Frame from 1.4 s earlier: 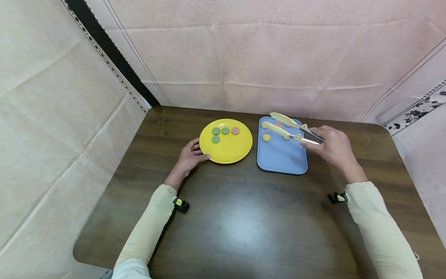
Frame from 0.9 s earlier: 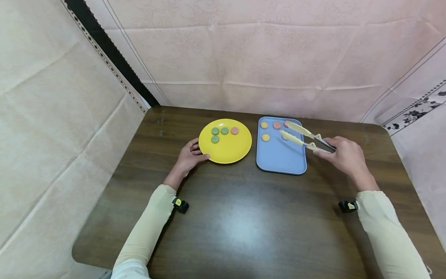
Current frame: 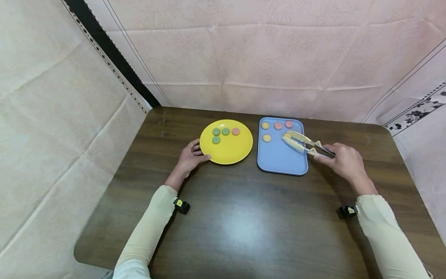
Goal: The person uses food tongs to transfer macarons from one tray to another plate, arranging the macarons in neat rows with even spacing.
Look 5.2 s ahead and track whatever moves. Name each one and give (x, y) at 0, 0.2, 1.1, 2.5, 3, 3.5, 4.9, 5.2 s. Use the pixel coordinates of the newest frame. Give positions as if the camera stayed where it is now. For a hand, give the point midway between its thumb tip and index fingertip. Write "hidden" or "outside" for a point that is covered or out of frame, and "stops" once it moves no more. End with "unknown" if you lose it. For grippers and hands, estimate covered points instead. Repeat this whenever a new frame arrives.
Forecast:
cream-tipped metal tongs: (309, 146) (310, 147) (309, 148) (276, 133) (257, 138) (249, 142) (273, 136) (287, 138)
yellow macaron: (288, 136) (288, 136) (287, 137) (251, 123) (233, 131) (227, 137) stops
right hand: (317, 152) (318, 152) (318, 154) (287, 138) (266, 142) (256, 146) (282, 142) (295, 144)

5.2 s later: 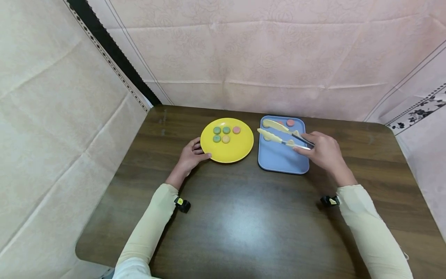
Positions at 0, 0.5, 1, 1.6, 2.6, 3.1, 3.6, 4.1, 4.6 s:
cream-tipped metal tongs: (288, 137) (292, 145) (292, 145) (288, 138) (260, 140) (260, 142) (282, 129) (309, 125) (313, 131)
yellow macaron: (268, 138) (268, 138) (268, 136) (262, 127) (236, 136) stops
right hand: (296, 143) (300, 150) (300, 151) (296, 144) (267, 145) (268, 147) (291, 134) (316, 131) (319, 136)

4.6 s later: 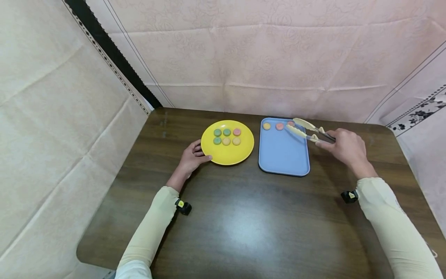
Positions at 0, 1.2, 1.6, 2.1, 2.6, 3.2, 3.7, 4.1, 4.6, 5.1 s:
cream-tipped metal tongs: (313, 133) (307, 133) (293, 134) (268, 137) (243, 148) (240, 154) (261, 140) (285, 128) (297, 130) (300, 133)
pink macaron: (291, 124) (285, 123) (269, 123) (243, 128) (221, 143) (217, 149) stops
right hand: (320, 138) (313, 139) (301, 141) (276, 143) (252, 152) (247, 157) (269, 146) (294, 134) (305, 137) (307, 140)

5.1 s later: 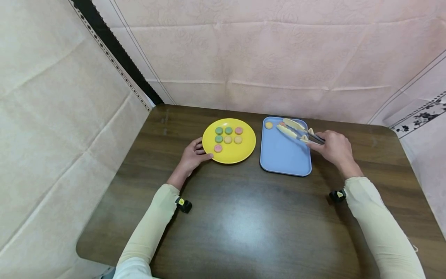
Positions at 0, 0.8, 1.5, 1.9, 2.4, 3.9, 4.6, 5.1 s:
cream-tipped metal tongs: (302, 133) (300, 129) (267, 138) (255, 149) (251, 152) (292, 133) (293, 132) (283, 141)
pink macaron: (282, 125) (276, 118) (242, 130) (232, 142) (228, 148) stops
yellow macaron: (269, 125) (269, 125) (269, 125) (269, 125) (269, 125) (269, 125) (270, 124) (257, 132)
right hand: (309, 140) (307, 137) (276, 144) (263, 154) (259, 157) (300, 138) (302, 138) (292, 147)

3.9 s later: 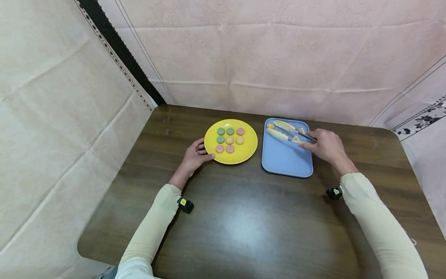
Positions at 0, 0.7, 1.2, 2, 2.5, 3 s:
cream-tipped metal tongs: (293, 134) (295, 133) (285, 142) (267, 152) (274, 147) (323, 136)
yellow macaron: (270, 126) (272, 125) (259, 133) (242, 146) stops
right hand: (301, 139) (304, 140) (294, 148) (275, 156) (284, 153) (329, 147)

